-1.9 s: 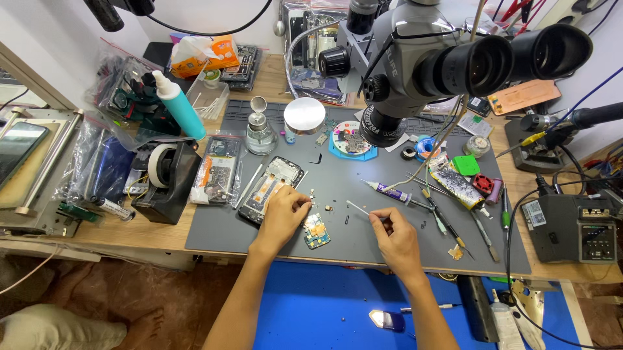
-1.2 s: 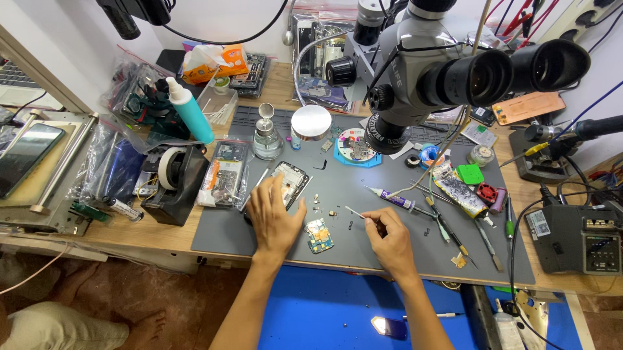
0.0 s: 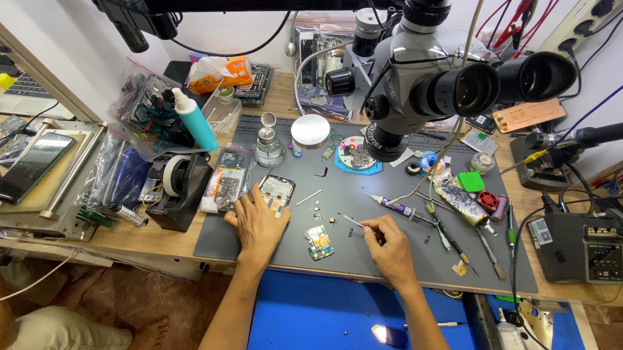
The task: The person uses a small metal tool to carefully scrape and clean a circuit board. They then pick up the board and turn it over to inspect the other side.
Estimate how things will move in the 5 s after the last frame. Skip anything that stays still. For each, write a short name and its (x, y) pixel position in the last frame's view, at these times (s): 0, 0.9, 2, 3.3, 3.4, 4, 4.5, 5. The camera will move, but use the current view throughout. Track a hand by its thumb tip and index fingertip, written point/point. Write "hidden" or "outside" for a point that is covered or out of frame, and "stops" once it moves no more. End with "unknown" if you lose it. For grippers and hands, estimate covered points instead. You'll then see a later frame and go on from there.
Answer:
left hand: (287, 211)/(257, 186) (310, 203)/(311, 197) (303, 219)/(309, 211) stops

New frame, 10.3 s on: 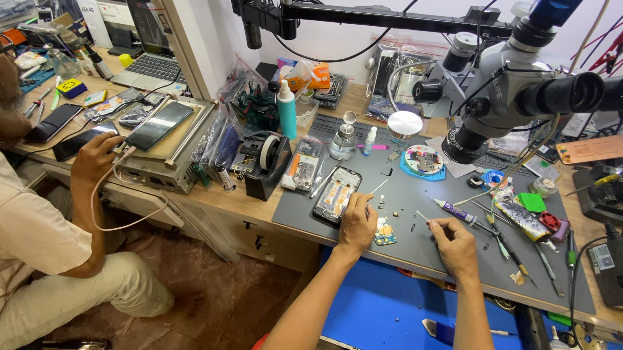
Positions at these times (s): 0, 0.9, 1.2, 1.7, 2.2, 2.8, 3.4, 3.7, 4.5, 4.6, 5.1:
small metal scraping tool: (426, 220) (424, 218) (423, 219) (422, 218) (422, 219) (422, 219) (426, 222) (425, 216) (424, 216) (422, 211) (410, 198)
left hand: (369, 207)/(374, 198) (370, 206)/(376, 196) (371, 206)/(376, 197) (372, 203)/(375, 194) (374, 205)/(377, 195) (372, 203)/(377, 196) (376, 200)/(378, 198) (381, 200)/(380, 199) (382, 198)/(380, 199) (383, 198)/(383, 198) (388, 198)/(387, 198)
right hand: (432, 224)/(429, 224) (427, 225)/(426, 221) (426, 225)/(425, 222) (427, 224)/(422, 224) (427, 225)/(423, 224) (427, 225)/(426, 221) (427, 223)/(426, 227) (428, 219)/(423, 216) (427, 219)/(425, 218) (424, 214)/(422, 210) (410, 198)/(408, 196)

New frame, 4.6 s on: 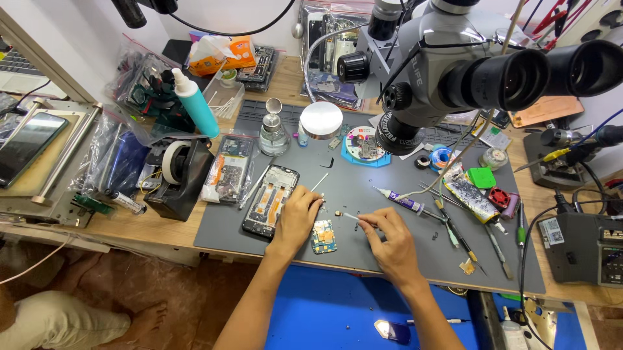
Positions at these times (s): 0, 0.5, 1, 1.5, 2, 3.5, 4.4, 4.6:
small metal scraping tool: (358, 220) (348, 200) (345, 201) (344, 189) (291, 128) (354, 191) (347, 200) (346, 200)
left hand: (321, 202)/(322, 200) (327, 201)/(327, 200) (327, 203)/(327, 201) (326, 200)/(326, 200) (309, 191)/(312, 189) (327, 198)/(327, 195) (331, 205)/(327, 202) (329, 204)/(328, 201)
right hand: (361, 223)/(359, 218) (348, 201)/(346, 198) (345, 202)/(345, 202) (345, 191)/(341, 188) (288, 129)/(288, 125) (353, 191)/(349, 187) (344, 200)/(345, 200) (343, 200)/(344, 199)

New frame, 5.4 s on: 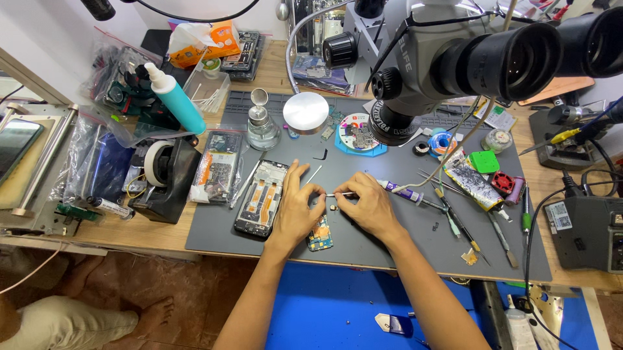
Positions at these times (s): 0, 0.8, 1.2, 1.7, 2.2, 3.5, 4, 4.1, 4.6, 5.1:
small metal scraping tool: (340, 194) (340, 194) (340, 194) (340, 195) (340, 194) (340, 194) (345, 188) (351, 184) (357, 181) (340, 194)
right hand: (336, 194)/(338, 195) (336, 195)/(339, 196) (336, 194)/(339, 195) (336, 195)/(339, 196) (336, 194)/(339, 195) (336, 194)/(339, 195) (344, 188)/(341, 187) (351, 184)/(342, 179) (355, 178)/(346, 171) (340, 193)/(339, 192)

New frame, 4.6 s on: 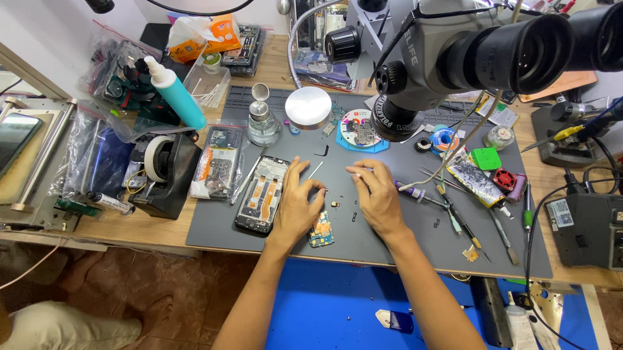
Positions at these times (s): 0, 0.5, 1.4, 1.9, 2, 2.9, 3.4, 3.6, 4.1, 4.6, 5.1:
small metal scraping tool: (358, 177) (341, 190) stops
right hand: (356, 174)/(347, 167) (341, 189)/(340, 188) stops

